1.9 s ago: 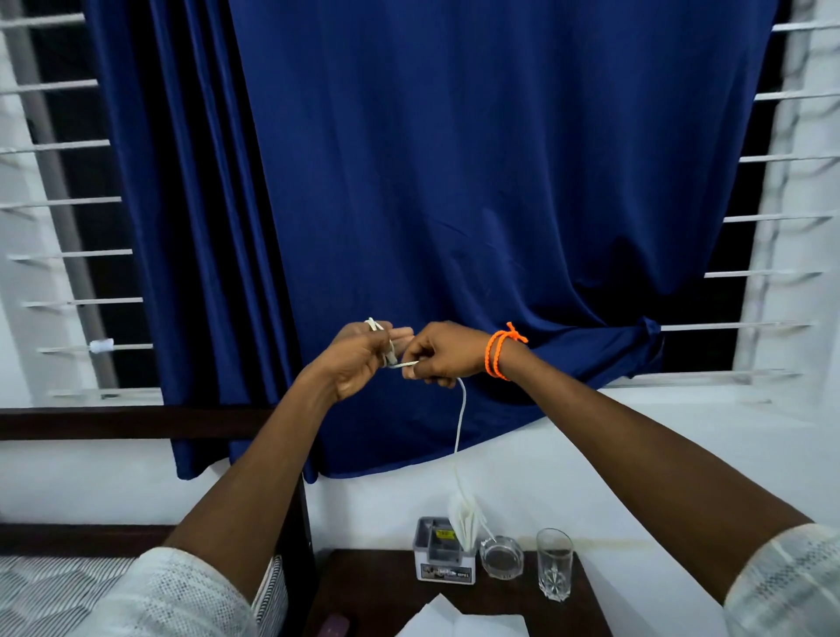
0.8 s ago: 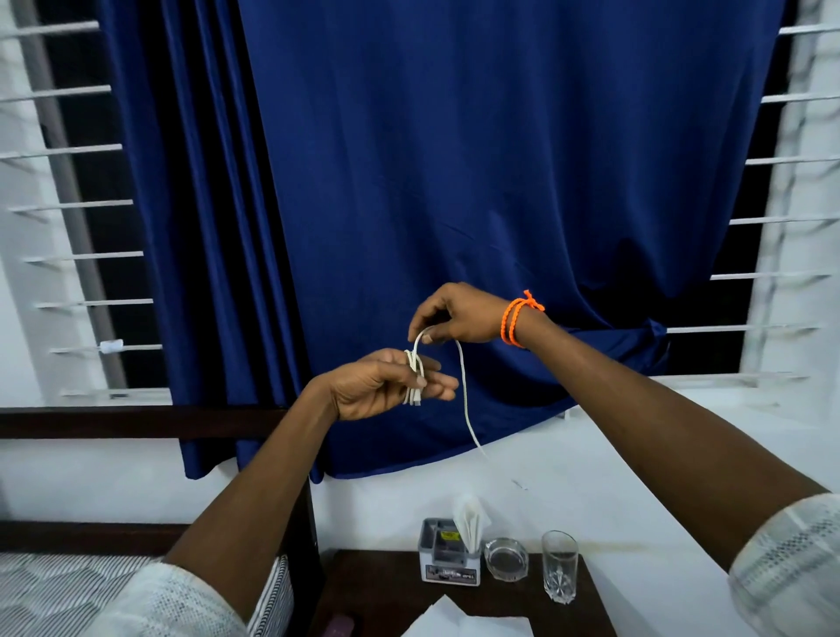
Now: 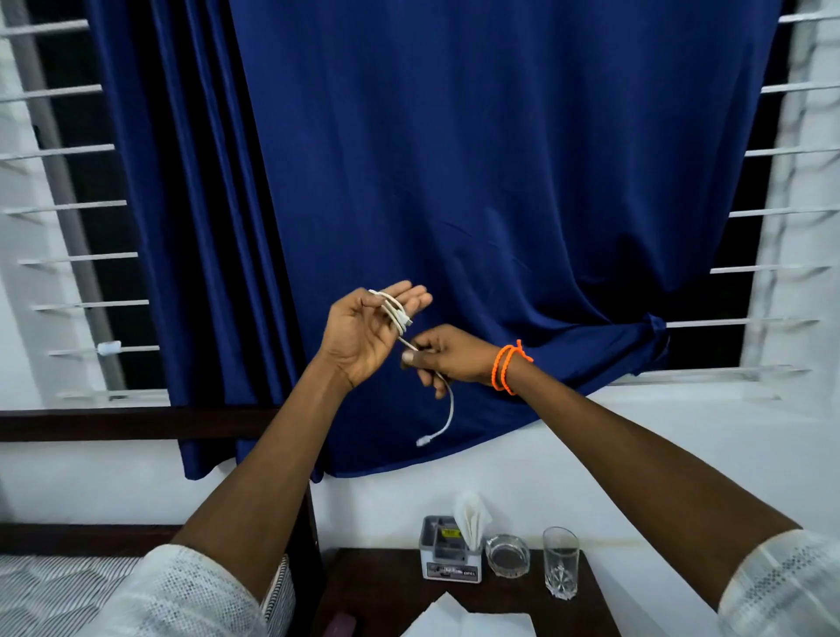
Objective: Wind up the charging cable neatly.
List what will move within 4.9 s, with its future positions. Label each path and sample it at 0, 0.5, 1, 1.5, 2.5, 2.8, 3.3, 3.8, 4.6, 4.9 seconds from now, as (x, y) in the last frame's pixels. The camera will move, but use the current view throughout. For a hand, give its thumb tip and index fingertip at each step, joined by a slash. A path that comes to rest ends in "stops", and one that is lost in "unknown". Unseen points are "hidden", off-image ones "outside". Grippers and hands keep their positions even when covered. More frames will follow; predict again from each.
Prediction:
white charging cable: (392, 314) (394, 348) (426, 367) (405, 331) (405, 337) (407, 335) (414, 351) (406, 368) (420, 377) (415, 371)
left hand: (389, 301)/(415, 288) (387, 305)/(406, 334) (434, 323)/(465, 370) (402, 295)/(394, 324) (404, 312)/(405, 331) (405, 317)/(412, 338) (401, 322)/(422, 335) (395, 338)/(414, 345) (412, 346)/(427, 358) (404, 346)/(414, 352)
right hand: (404, 357)/(409, 371) (432, 345)/(432, 348) (435, 326)/(426, 328) (422, 317)/(406, 328) (411, 349)/(402, 350) (411, 342)/(407, 357) (428, 342)/(422, 351) (419, 351)/(419, 357) (429, 330)/(429, 347) (433, 350)/(431, 366)

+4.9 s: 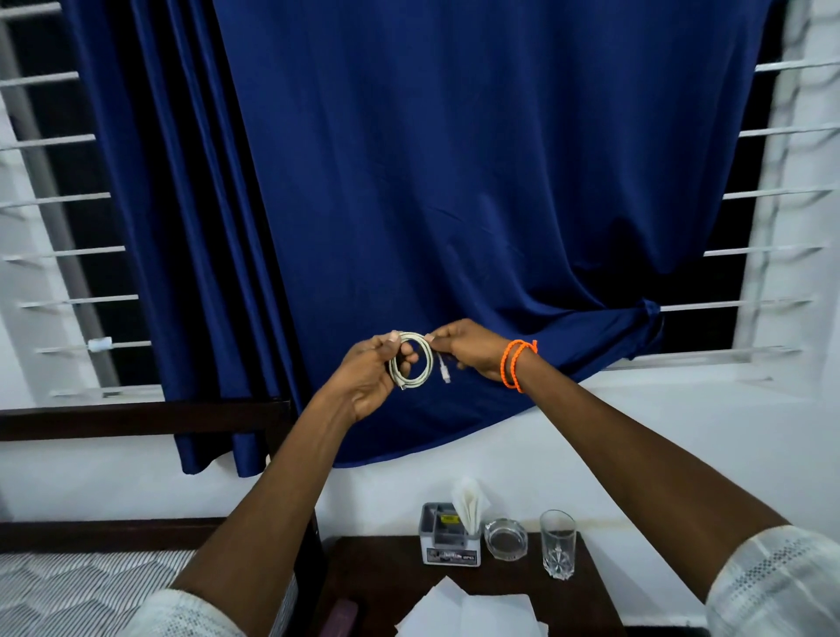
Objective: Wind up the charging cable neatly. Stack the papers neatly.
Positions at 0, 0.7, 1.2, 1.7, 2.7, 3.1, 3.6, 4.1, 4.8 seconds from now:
white charging cable: (411, 360) (404, 359) (394, 350) (396, 385) (387, 505) (384, 538) (377, 551) stops
left hand: (398, 335)/(409, 341) (389, 339)/(397, 341) (373, 333)/(382, 335) (378, 376)/(387, 375) (369, 503)/(372, 504) (368, 554)/(371, 546) (360, 560)/(370, 560) (367, 556)/(371, 560) (375, 565)/(379, 560)
right hand: (428, 339)/(426, 355) (420, 346)/(418, 339) (402, 362)/(410, 350) (406, 389)/(418, 381) (403, 510)/(408, 502) (405, 534)/(406, 541) (394, 570)/(391, 564) (392, 575)/(390, 571) (415, 578)/(414, 572)

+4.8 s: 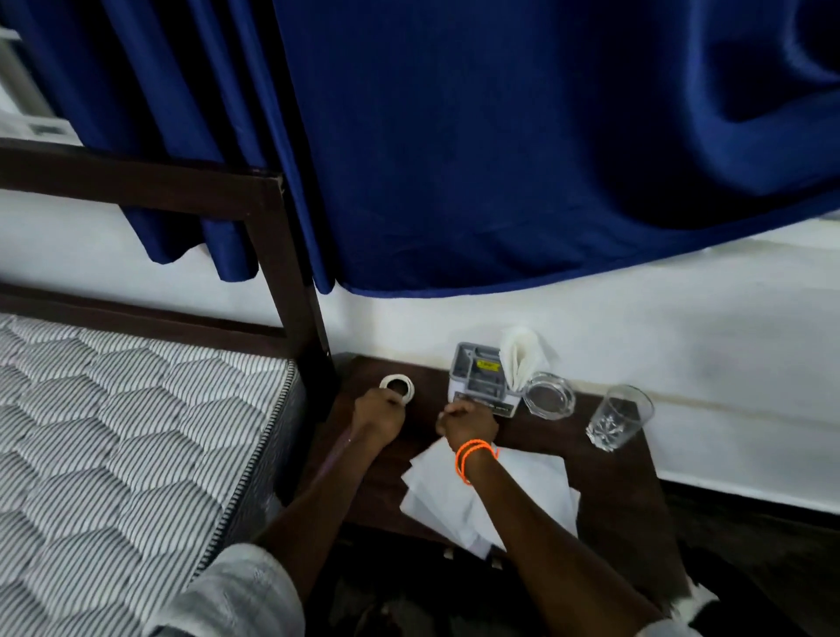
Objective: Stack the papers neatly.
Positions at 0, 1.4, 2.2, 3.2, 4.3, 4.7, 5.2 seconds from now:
stack of white paper napkins: (483, 496) (513, 498) (514, 503) (524, 505) (514, 486) (513, 473) (525, 465)
left hand: (396, 403)/(401, 396) (501, 496)/(480, 478) (480, 501)/(481, 486) (506, 497)/(504, 506) (492, 466)/(493, 459) (509, 468)/(501, 443) (520, 461)/(508, 434)
right hand: (441, 425)/(441, 419) (556, 525)/(568, 526) (564, 519)/(570, 520) (562, 496)/(572, 508) (547, 483)/(542, 478) (531, 485)/(541, 460) (530, 477)/(534, 453)

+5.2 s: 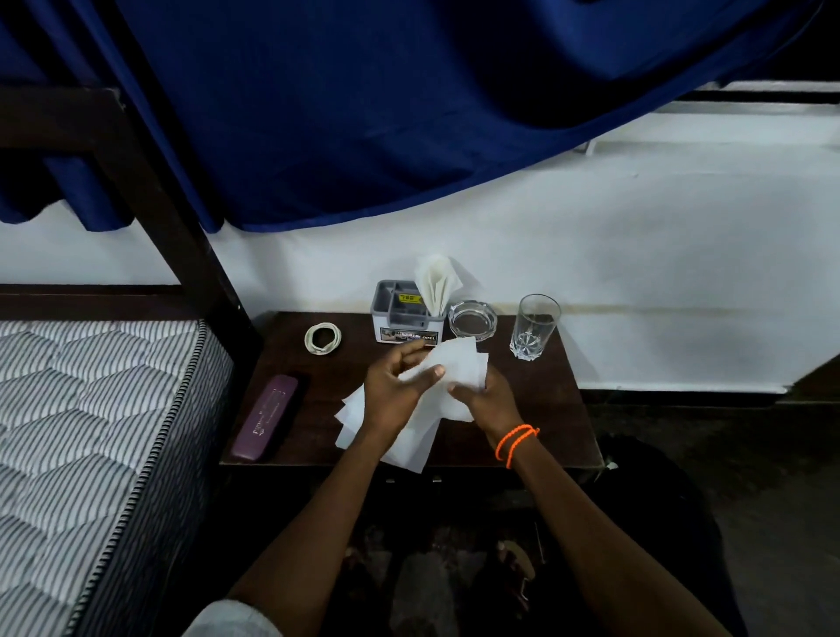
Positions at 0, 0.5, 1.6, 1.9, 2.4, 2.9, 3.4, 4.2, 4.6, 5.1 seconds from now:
stack of white paper napkins: (446, 378) (434, 383) (430, 393) (400, 407) (393, 411) (393, 410) (396, 409) (402, 366) stops
left hand: (437, 371)/(425, 349) (404, 377)/(406, 384) (409, 402)/(409, 400) (371, 439)/(371, 441) (359, 441)/(359, 435) (371, 426)/(356, 429) (378, 409)/(366, 415) (371, 373)/(372, 359) (398, 395)/(375, 363) (380, 381)/(363, 364)
right hand: (452, 388)/(454, 366) (471, 385)/(467, 388) (446, 395)/(450, 389) (427, 401)/(432, 391) (417, 401)/(430, 374) (417, 405)/(426, 380) (416, 404)/(425, 385) (419, 371)/(420, 343) (428, 393)/(418, 362) (420, 377)/(416, 369)

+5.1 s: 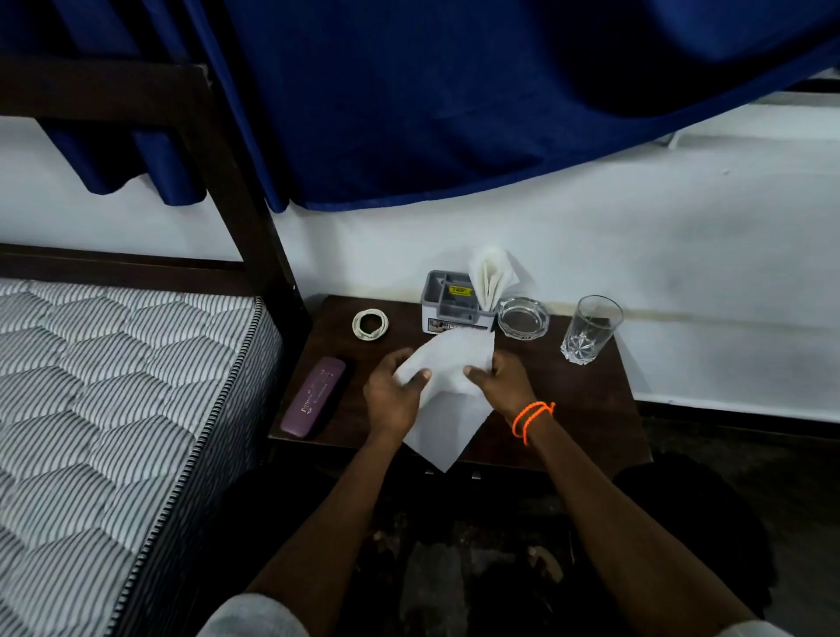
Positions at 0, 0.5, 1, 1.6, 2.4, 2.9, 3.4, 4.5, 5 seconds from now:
stack of white paper napkins: (450, 364) (439, 398) (438, 411) (434, 413) (488, 376) (505, 381) (500, 376) (498, 381) (484, 425)
left hand: (428, 371)/(412, 353) (418, 422)/(412, 419) (417, 437)/(409, 434) (408, 434)/(404, 436) (473, 362)/(467, 357) (501, 385)/(469, 344) (501, 366)/(466, 342) (470, 345)/(477, 357) (438, 339)/(459, 353)
right hand: (468, 371)/(465, 362) (466, 390)/(470, 380) (457, 402)/(472, 384) (452, 406)/(456, 394) (510, 396)/(512, 370) (521, 398)/(523, 367) (513, 391)/(520, 367) (535, 341)/(523, 358) (488, 404)/(507, 356)

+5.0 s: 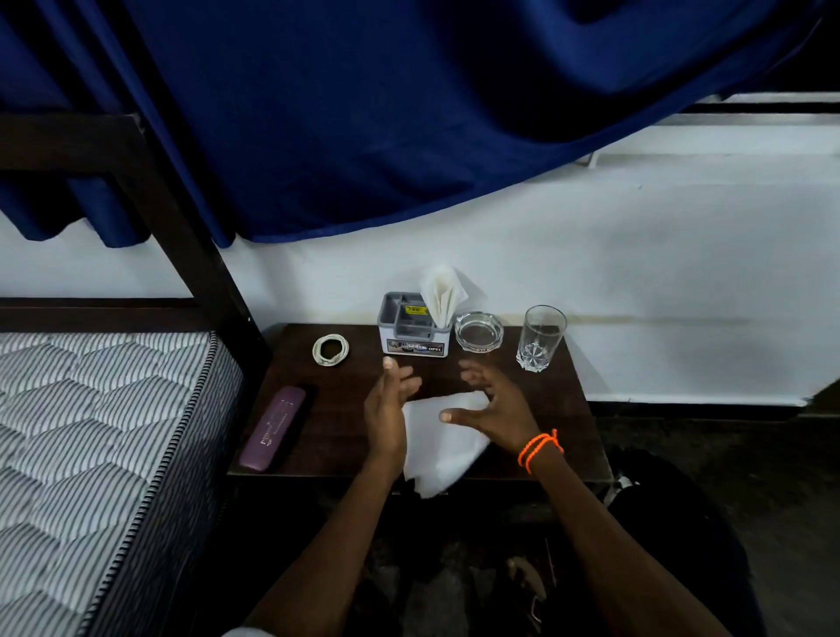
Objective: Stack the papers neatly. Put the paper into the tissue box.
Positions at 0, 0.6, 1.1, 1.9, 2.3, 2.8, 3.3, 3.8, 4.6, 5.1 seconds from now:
stack of white paper napkins: (441, 440) (454, 456) (452, 455) (447, 397) (441, 381) (438, 388) (441, 377) (435, 383) (410, 307) (391, 270)
left hand: (389, 360)/(414, 372) (451, 448)/(442, 448) (432, 454)/(441, 452) (429, 376)/(426, 372) (439, 396)/(422, 374) (421, 366)/(424, 372) (442, 392)/(421, 376) (431, 390)/(410, 378) (404, 297)/(395, 313) (381, 255)/(376, 277)
right hand: (444, 418)/(461, 370) (470, 457)/(458, 416) (507, 489)/(466, 445) (467, 383)/(466, 382) (448, 391)/(464, 362) (451, 345)/(453, 359) (443, 390)/(455, 358) (454, 396)/(457, 379) (422, 309)/(422, 310) (403, 278)/(408, 282)

